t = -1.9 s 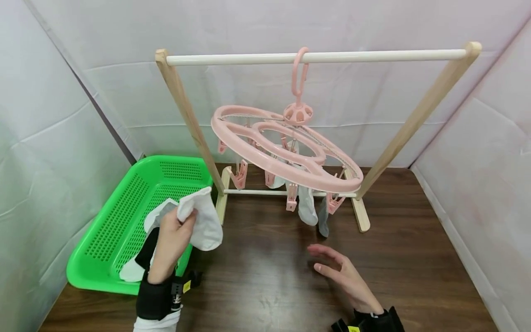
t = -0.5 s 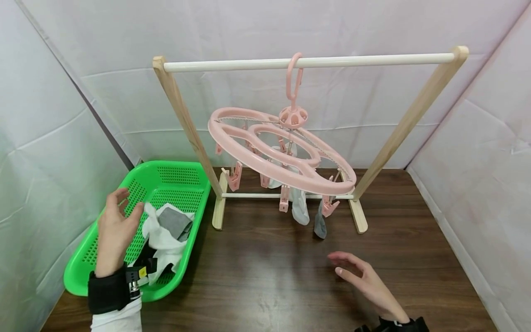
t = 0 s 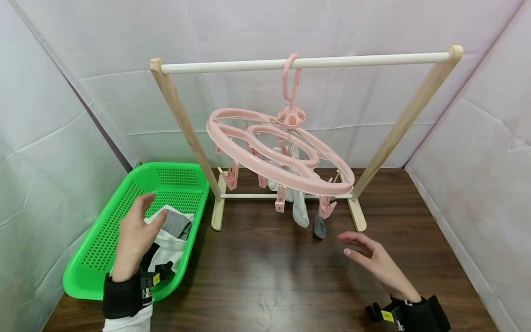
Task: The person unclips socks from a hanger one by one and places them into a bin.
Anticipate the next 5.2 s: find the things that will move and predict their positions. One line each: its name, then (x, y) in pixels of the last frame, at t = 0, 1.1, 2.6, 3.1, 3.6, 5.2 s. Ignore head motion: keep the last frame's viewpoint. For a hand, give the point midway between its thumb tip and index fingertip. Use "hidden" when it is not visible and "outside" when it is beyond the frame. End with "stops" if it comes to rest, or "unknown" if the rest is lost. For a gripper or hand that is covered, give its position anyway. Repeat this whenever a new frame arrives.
white sock: (300, 207) (300, 207) (300, 207) (281, 218) (281, 224) (234, 219)
left hand: (166, 203) (241, 229) (277, 227) (290, 215) (285, 217) (236, 212)
right hand: (341, 239) (324, 198) (294, 184) (290, 188) (297, 183) (306, 202)

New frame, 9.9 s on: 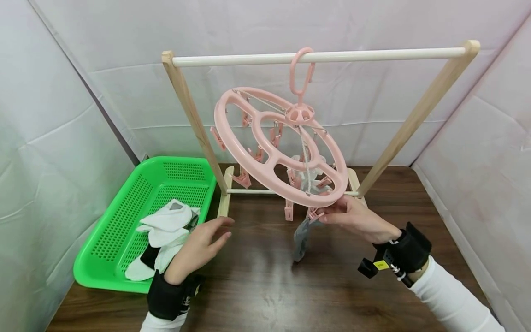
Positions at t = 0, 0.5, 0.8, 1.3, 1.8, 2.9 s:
gray sock: (301, 239) (301, 239) (276, 246) (276, 244) (274, 249) hidden
left hand: (237, 226) (270, 235) (285, 237) (279, 234) (277, 232) unknown
right hand: (318, 210) (302, 216) (291, 217) stops

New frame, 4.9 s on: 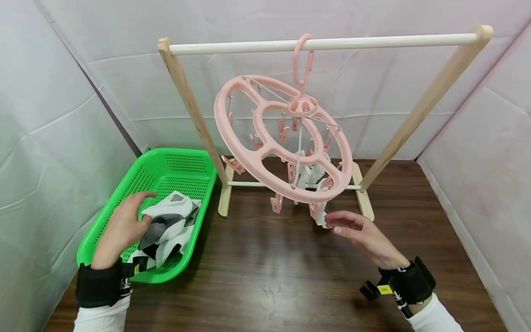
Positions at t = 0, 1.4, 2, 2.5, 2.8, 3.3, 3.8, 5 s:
white sock: (321, 211) (321, 211) (321, 211) (321, 211) (321, 211) (289, 243) (287, 243) (241, 231)
left hand: (162, 200) (203, 211) (225, 215) (255, 225) (278, 227) (295, 219) (291, 220) (248, 212)
right hand: (331, 221) (328, 185) (332, 198) (319, 203) (311, 205) (297, 208) (295, 210) (300, 212)

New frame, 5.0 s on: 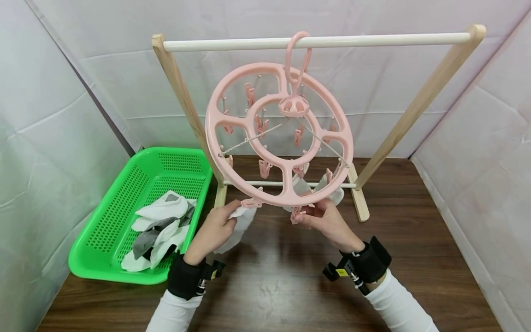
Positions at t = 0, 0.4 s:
white sock: (236, 229) (212, 216)
left hand: (244, 211) (219, 196)

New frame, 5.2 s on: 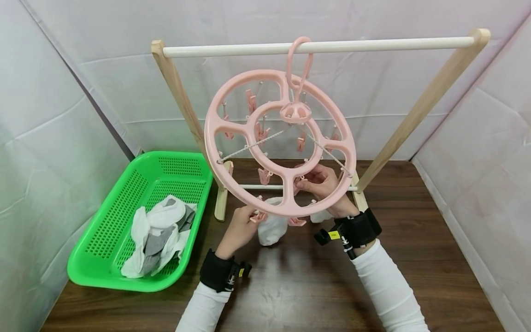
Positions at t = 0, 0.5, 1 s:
white sock: (272, 224) (252, 220) (235, 216)
left hand: (267, 211) (248, 204) (230, 203)

